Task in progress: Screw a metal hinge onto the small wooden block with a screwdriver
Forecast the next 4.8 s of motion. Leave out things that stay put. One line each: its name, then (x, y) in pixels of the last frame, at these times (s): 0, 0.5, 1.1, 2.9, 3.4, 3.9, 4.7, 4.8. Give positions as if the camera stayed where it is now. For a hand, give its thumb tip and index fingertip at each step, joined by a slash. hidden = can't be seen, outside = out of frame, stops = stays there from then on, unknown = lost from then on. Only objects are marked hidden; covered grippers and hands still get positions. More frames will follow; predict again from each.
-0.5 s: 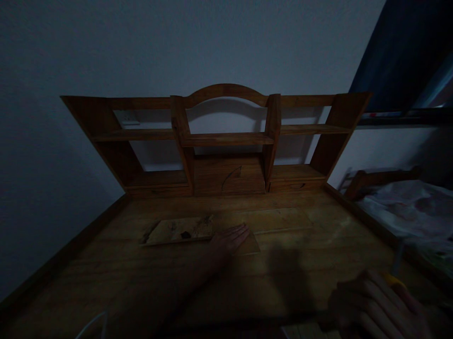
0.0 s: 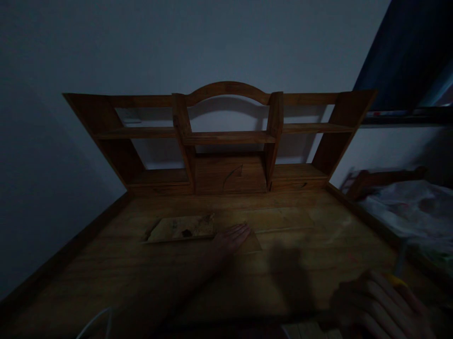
yellow and black screwdriver: hidden (392, 280) (391, 279) hidden (392, 278) (392, 284) (322, 257) (319, 258)

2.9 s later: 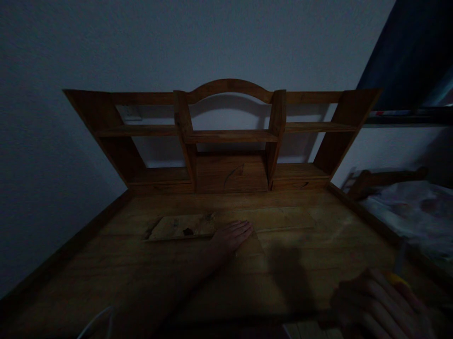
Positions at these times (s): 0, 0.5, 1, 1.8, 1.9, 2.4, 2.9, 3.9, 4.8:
yellow and black screwdriver: hidden (396, 279) (397, 286) (324, 257) (322, 258) (316, 259) (329, 288) (311, 264) (295, 253)

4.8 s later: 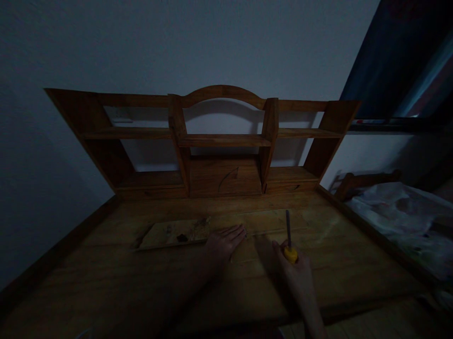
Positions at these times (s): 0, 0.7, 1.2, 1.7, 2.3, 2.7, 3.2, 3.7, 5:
yellow and black screwdriver: (290, 254) (272, 241) (278, 240) (290, 236) (294, 239) (297, 252) stops
left hand: (235, 246)/(247, 233) (229, 242)/(235, 221) stops
right hand: (275, 244)/(279, 256) (270, 250)/(275, 236) (277, 249)/(283, 238) (287, 247)/(293, 236) (290, 244)/(305, 239) (295, 250)/(305, 250) (297, 252)/(307, 253) stops

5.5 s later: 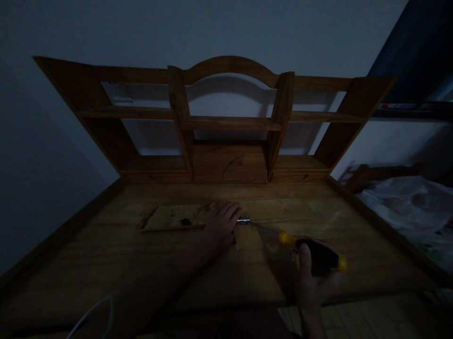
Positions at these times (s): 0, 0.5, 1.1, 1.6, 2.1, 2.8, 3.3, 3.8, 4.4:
yellow and black screwdriver: (300, 245) (301, 243) (300, 243) (305, 246) (286, 240) (278, 241) (280, 244) (297, 250) (285, 248)
left hand: (237, 226)/(244, 211) (239, 221)/(241, 223) (237, 220)/(239, 225) (237, 219)/(238, 224) (238, 220)/(240, 224) (240, 225)/(246, 215) (236, 223)/(244, 219) stops
right hand: (300, 244)/(315, 245) (304, 242)/(315, 244) (304, 242)/(317, 242) (309, 248)/(321, 247) (283, 246)/(298, 237) (272, 246)/(286, 235) (274, 250)/(288, 237) (291, 253)/(309, 245) (280, 251)/(295, 243)

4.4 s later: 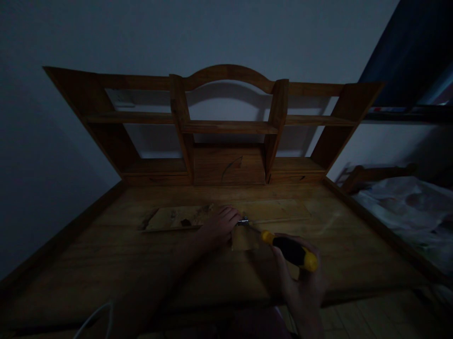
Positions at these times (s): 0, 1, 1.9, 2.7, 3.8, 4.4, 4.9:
yellow and black screwdriver: (280, 245) (280, 241) (324, 258) (337, 259) (372, 253) (352, 251) (341, 249)
small wooden block: (243, 236) (244, 235) (240, 213) (241, 209) (243, 226) (244, 220) (239, 209)
left hand: (236, 227)/(243, 222) (237, 234)/(244, 221) (238, 214)/(235, 208) (235, 212)/(239, 201) (246, 231)/(238, 196) (244, 225)/(239, 195) (231, 210)/(230, 197)
right hand: (276, 248)/(290, 240) (274, 244)/(288, 237) (314, 255)/(341, 257) (322, 255)/(363, 257) (382, 271)/(371, 251) (361, 264)/(353, 246) (344, 260)/(337, 242)

